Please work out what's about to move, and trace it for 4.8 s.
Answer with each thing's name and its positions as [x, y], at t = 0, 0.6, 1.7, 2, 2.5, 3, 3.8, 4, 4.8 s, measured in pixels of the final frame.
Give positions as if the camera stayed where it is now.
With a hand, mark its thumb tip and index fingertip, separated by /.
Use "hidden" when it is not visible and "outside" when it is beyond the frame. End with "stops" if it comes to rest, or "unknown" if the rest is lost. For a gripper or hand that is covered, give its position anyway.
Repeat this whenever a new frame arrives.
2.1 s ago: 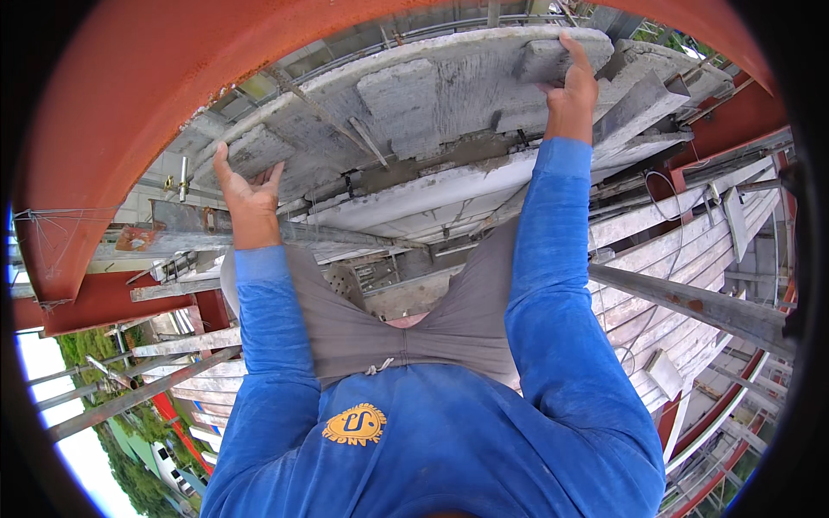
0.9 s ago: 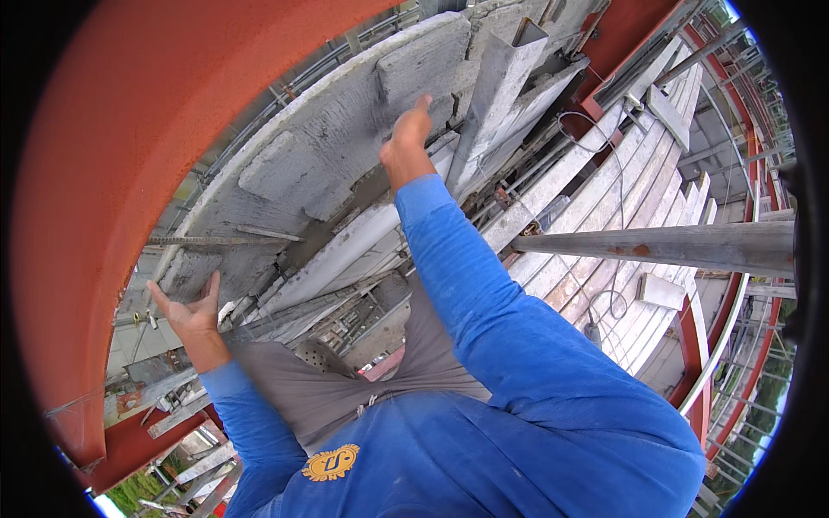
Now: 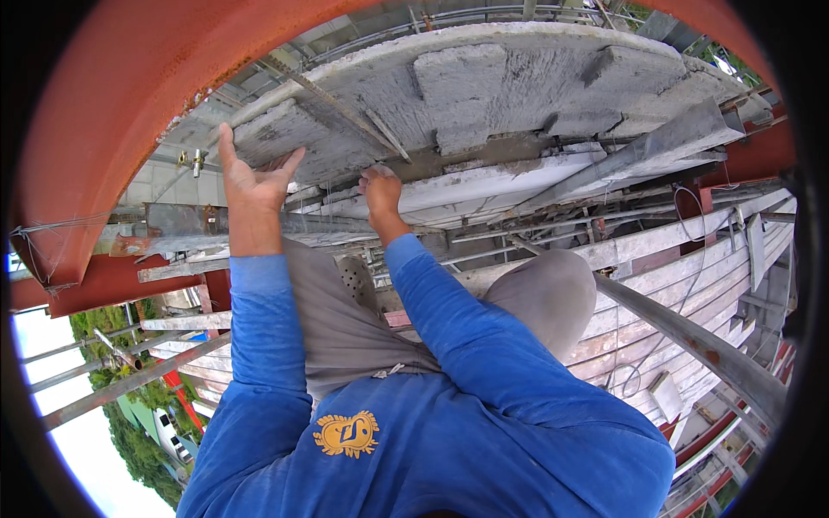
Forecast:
left hand: [224, 125]/[253, 129] [228, 134]/[249, 128] [227, 131]/[242, 122] [228, 130]/[242, 119] [226, 129]/[241, 118] [226, 128]/[240, 116] [227, 115]/[244, 114] [224, 117]/[246, 119] [243, 115]/[271, 120]
right hand: [364, 174]/[361, 172] [341, 162]/[344, 157] [350, 188]/[362, 182] [360, 177]/[360, 177] [364, 176]/[367, 176] [371, 173]/[377, 157] [463, 150]/[452, 157] [527, 118]/[520, 123] [309, 120]/[320, 97]

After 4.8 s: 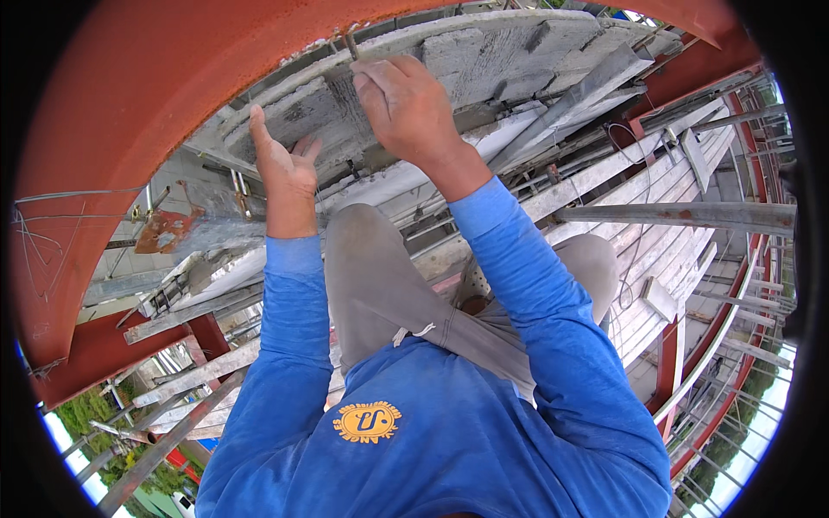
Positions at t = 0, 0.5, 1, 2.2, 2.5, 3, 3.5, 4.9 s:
short thin metal pin: hidden hidden hidden [266, 98] [282, 106] [251, 91] [275, 81] [265, 75]
bent steel rod tool: hidden hidden hidden hidden hidden [495, 362] [538, 358] [448, 200]
left hand: [259, 107]/[266, 123] [358, 179]/[347, 172] [369, 180]/[359, 168] [280, 106]/[253, 92] [287, 98]/[272, 88] [271, 92]/[248, 86] [293, 96]/[262, 89] [307, 124]/[264, 84]
right hand: [364, 88]/[369, 71] [293, 103]/[278, 85] [306, 121]/[292, 102] [260, 71]/[270, 65] [299, 107]/[304, 97] [507, 360]/[498, 374] [545, 365]/[549, 356] [478, 230]/[478, 228]

